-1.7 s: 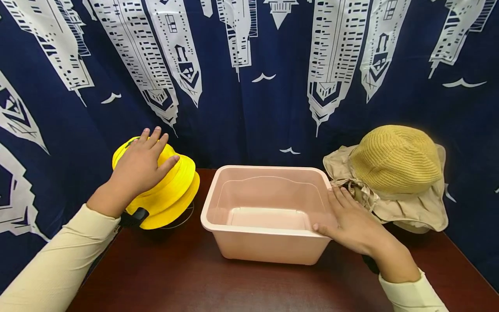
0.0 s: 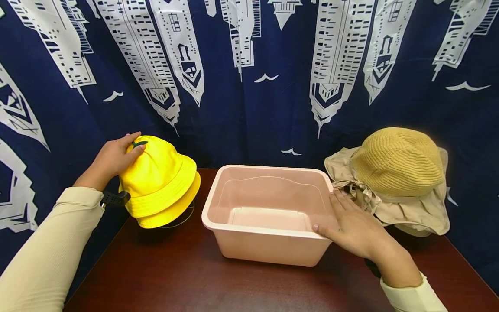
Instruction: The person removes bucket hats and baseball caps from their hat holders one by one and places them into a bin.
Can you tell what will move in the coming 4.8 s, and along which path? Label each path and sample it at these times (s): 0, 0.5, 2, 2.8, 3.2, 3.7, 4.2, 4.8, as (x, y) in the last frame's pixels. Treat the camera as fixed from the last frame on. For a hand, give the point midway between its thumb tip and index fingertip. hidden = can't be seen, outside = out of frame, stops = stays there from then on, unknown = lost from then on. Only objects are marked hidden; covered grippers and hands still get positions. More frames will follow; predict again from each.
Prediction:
yellow bucket hat: (157, 175) (157, 176) (182, 162) (254, 185) (267, 199) (277, 205) (278, 211) (273, 214)
left hand: (148, 138) (149, 140) (190, 120) (271, 151) (294, 171) (294, 186) (293, 192) (293, 191)

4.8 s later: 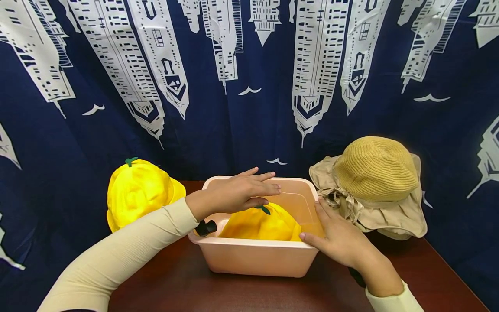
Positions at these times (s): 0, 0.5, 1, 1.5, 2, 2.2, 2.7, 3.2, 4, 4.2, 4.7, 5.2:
yellow bucket hat: (142, 192) (142, 192) (142, 192) (142, 192) (123, 213) (124, 211) (126, 211) (122, 211) (126, 204) (127, 203) (124, 200) (130, 198)
left hand: (278, 199) (242, 174) (189, 153) (154, 156) (147, 160) (149, 164) (150, 165) (151, 164) (149, 164) (148, 163) (144, 160) (146, 156)

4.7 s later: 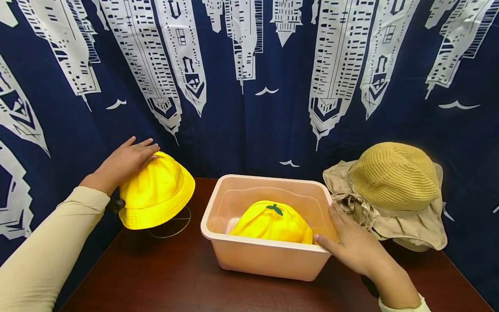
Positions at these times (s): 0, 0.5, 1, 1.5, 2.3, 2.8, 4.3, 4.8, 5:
yellow bucket hat: (157, 191) (163, 189) (175, 191) (178, 190) (183, 189) (182, 191) (184, 183) (192, 185) (193, 185)
left hand: (163, 155) (164, 151) (177, 152) (180, 152) (179, 152) (186, 157) (187, 150) (194, 151) (195, 151)

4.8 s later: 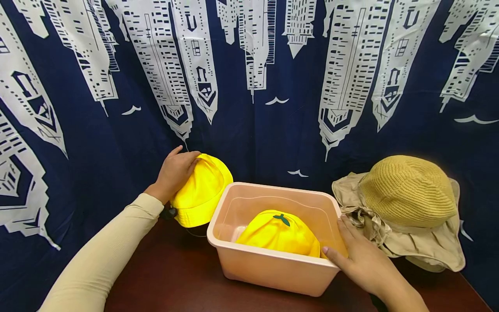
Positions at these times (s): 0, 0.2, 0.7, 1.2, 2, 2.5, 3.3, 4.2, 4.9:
yellow bucket hat: (201, 191) (202, 190) (204, 186) (202, 183) (196, 178) (181, 186) (174, 193) (166, 211) (216, 193)
left hand: (204, 157) (205, 157) (205, 159) (200, 157) (183, 146) (168, 158) (155, 177) (142, 182) (224, 157)

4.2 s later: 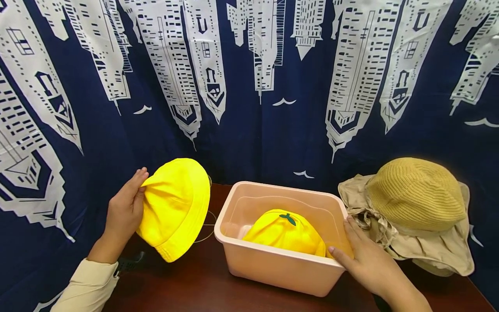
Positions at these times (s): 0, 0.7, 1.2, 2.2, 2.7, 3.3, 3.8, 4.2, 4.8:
yellow bucket hat: (175, 208) (225, 191) (284, 208) (287, 232) stops
left hand: (153, 179) (233, 156) (311, 173) (303, 212) (259, 213) (243, 222) stops
right hand: (342, 232) (342, 231) (345, 231) (343, 232) (344, 234) (343, 234) (349, 231) (401, 192) (435, 174)

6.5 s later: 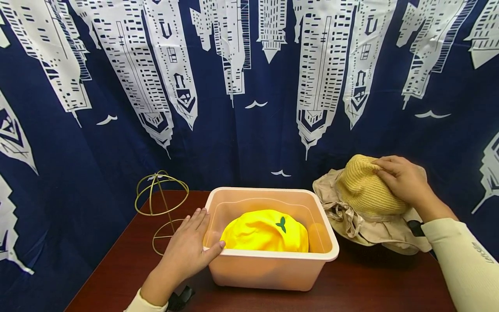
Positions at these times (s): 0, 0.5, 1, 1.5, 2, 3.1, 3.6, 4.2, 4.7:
straw hat with beige cloth brim: (373, 198) (367, 191) (364, 177) (340, 162) (302, 167) (263, 207) (264, 208) (260, 206) (258, 207)
right hand: (380, 168) (378, 156) (379, 139) (357, 122) (319, 123) (259, 193) (260, 222) (253, 223) (245, 232)

